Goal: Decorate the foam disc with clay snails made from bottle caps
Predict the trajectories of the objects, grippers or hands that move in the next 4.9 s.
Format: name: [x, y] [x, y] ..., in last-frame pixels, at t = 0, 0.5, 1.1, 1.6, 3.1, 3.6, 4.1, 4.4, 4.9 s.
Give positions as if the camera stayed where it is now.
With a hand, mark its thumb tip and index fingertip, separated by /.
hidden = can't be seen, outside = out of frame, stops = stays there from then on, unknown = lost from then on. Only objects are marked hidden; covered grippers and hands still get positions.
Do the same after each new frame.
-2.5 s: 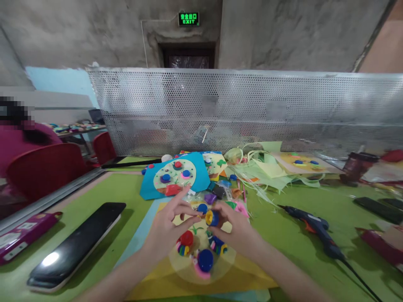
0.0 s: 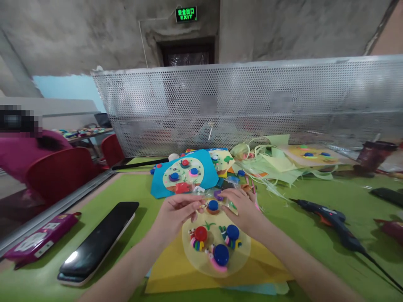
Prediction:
left hand: [203, 203]/[202, 199] [207, 219]/[205, 212] [194, 212]/[196, 217] [199, 217]/[200, 215] [200, 214]/[210, 212] unknown
right hand: [222, 205]/[218, 198] [218, 217]/[212, 208] [219, 218]/[213, 211] [221, 214]/[215, 206] [232, 198]/[228, 191] [232, 200]/[229, 192] [232, 200]/[228, 194] [232, 200]/[229, 193] [242, 192]/[237, 187]

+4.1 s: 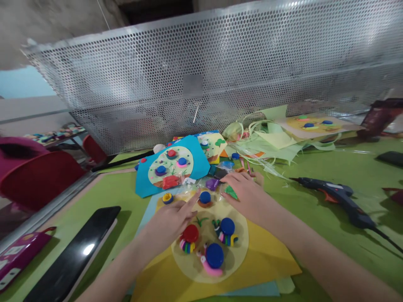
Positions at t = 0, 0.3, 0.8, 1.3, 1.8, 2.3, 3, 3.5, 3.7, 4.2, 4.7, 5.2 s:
bag of pink clay: hidden hidden [245, 196] [245, 196] [245, 196] [237, 192] [226, 183] [200, 206] [201, 206] [191, 204] [189, 217] [183, 212]
bag of green clay: [231, 192] [231, 192] [231, 192] [247, 175] [220, 182] [213, 194] [226, 163] [226, 163] [226, 163] hidden hidden hidden
left hand: [184, 218]/[201, 193] [179, 220]/[202, 193] [183, 213]/[194, 184] [178, 202]/[181, 181] [173, 197]/[178, 180] [185, 206]/[193, 190] [188, 198]/[196, 198] [187, 198]/[190, 190] [189, 199]/[191, 190] [198, 210]/[198, 217] [206, 229]/[191, 235] [198, 218]/[190, 236]
right hand: [224, 192]/[220, 184] [224, 191]/[221, 184] [235, 180]/[230, 175] [245, 179]/[239, 171] [239, 175]/[236, 164] [243, 194]/[241, 184] [228, 186]/[228, 176] [211, 204]/[211, 194] [212, 204]/[211, 196] [216, 193]/[214, 177] [198, 244]/[207, 242] [214, 201]/[222, 213]

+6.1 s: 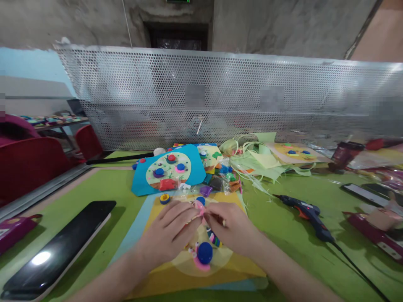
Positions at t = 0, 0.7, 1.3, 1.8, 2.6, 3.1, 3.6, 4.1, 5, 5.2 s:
bag of pink clay: [200, 209] [190, 197] stops
left hand: [192, 225]/[202, 220] [178, 198]/[181, 200] stops
right hand: [207, 216]/[214, 226] [222, 215]/[230, 221] [231, 239]/[231, 242] [231, 239]/[231, 240] [233, 239]/[234, 247] [236, 235]/[233, 239] [233, 236]/[233, 240] [239, 223]/[235, 222] [236, 224]/[242, 233] [234, 226]/[243, 234]

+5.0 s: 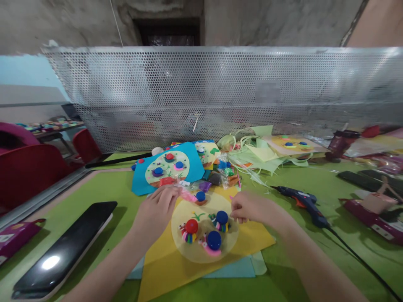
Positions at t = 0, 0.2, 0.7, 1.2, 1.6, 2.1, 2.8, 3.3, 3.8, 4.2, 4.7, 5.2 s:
right hand: [235, 216]/[240, 224] [232, 218]/[241, 225] [236, 205]/[228, 209] [223, 201]/[214, 207] [223, 203]/[226, 210] [278, 150]/[269, 158] [254, 178]/[263, 177] [241, 219]/[250, 216] [236, 215]/[241, 223] [224, 198]/[226, 200] [219, 212]/[232, 214] unknown

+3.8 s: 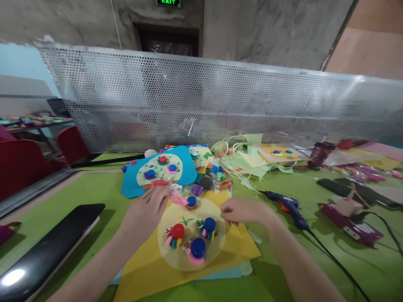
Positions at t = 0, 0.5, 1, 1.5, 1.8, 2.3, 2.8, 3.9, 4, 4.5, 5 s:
bag of pink clay: [177, 198] [177, 199] [177, 199] [178, 200] [183, 200] [196, 213] [198, 215] [206, 197] [205, 198] [197, 216] [197, 217]
left hand: [168, 196]/[169, 197] [168, 196]/[169, 198] [167, 196]/[169, 198] [169, 196]/[170, 199] [170, 199]/[174, 201] [179, 211]/[175, 182] [185, 219]/[169, 179] [177, 194]/[176, 181] [176, 195]/[175, 186] [182, 213]/[183, 201] [184, 219]/[173, 178]
right hand: [226, 218]/[231, 226] [215, 201]/[217, 203] [210, 215]/[222, 217] unknown

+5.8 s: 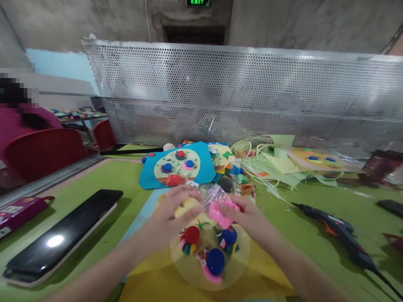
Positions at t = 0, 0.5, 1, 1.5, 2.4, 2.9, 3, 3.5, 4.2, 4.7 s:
bag of pink clay: [220, 210] [219, 236] [221, 226] [219, 244] [218, 242] [224, 219] [237, 207] [259, 198] stops
left hand: [196, 198]/[196, 199] [203, 220]/[206, 234] [201, 212]/[202, 221] [204, 217]/[204, 226] [205, 218]/[202, 225] [202, 212]/[202, 205] [200, 210]/[199, 194] [202, 208]/[202, 210] [198, 203]/[196, 212] [197, 205]/[193, 208]
right hand: [217, 205]/[216, 213] [212, 215]/[214, 225] [216, 206]/[216, 215] [211, 216]/[218, 224] [210, 216]/[211, 232] [226, 198]/[228, 216] [237, 187]/[236, 201] [234, 197]/[226, 185] [232, 215]/[220, 194] [229, 215]/[222, 192]

